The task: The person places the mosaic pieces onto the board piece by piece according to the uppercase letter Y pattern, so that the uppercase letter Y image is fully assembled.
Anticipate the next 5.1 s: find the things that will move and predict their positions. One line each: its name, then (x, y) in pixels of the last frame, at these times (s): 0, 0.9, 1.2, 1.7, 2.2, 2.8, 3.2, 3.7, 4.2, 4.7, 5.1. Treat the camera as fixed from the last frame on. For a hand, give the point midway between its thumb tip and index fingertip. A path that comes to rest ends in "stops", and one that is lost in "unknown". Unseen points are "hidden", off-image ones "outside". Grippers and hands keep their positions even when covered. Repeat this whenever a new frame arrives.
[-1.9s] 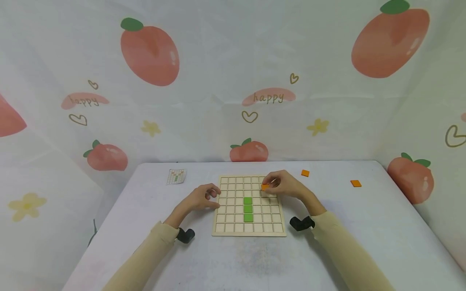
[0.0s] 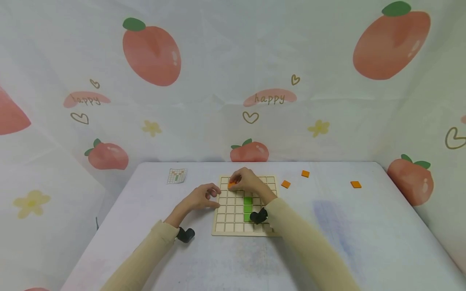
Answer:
orange square mosaic tile: (285, 184) (285, 184) (285, 184) (285, 184) (285, 184) (286, 184) (286, 183) (286, 182) (279, 180) (269, 182) (256, 183)
right hand: (227, 187) (232, 183) (245, 181) (275, 182) (286, 182) (283, 186) (283, 186) (283, 185) (276, 182) (265, 184) (252, 187)

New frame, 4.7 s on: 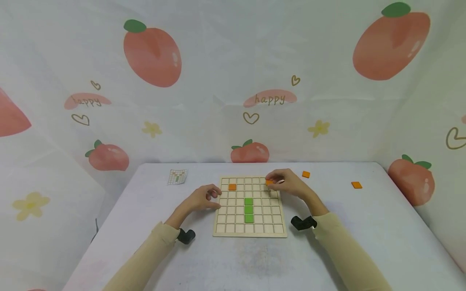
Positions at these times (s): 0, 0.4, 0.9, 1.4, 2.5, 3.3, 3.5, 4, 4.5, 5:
orange square mosaic tile: (269, 183) (256, 184) (245, 190) (241, 192) stops
right hand: (266, 185) (252, 188) (240, 193) (236, 195) (235, 196) (236, 194) (240, 192) (256, 187) (278, 185) (295, 176)

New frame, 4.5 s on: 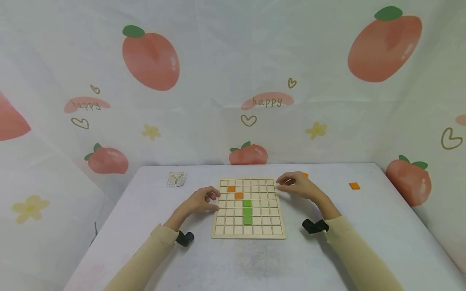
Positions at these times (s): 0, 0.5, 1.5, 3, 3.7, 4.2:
orange square mosaic tile: (305, 175) (305, 175) (304, 175) (300, 175) (300, 183) (298, 191)
right hand: (276, 187) (293, 178) (302, 176) (297, 177) (297, 185) (296, 194)

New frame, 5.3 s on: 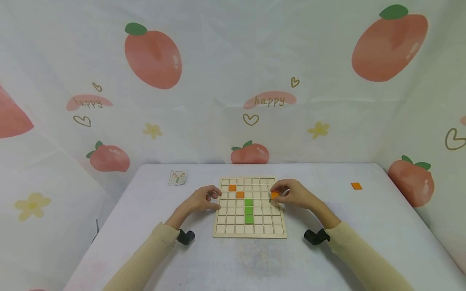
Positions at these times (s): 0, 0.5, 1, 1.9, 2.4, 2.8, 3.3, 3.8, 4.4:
orange square mosaic tile: (275, 195) (265, 192) (259, 192) (256, 194) stops
right hand: (271, 198) (261, 196) (256, 195) (253, 197) (252, 197) (257, 194) (277, 193) (303, 195) (326, 195)

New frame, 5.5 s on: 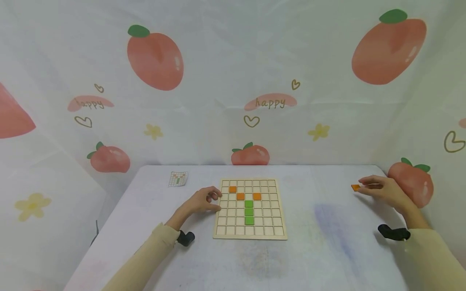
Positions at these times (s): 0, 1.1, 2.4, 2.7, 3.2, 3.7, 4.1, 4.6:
orange square mosaic tile: (356, 188) (356, 188) (336, 190) (329, 191) (311, 189) (291, 188) (279, 187) (271, 187)
right hand: (359, 187) (355, 191) (334, 193) (326, 194) (308, 192) (287, 192) (276, 190) (267, 190)

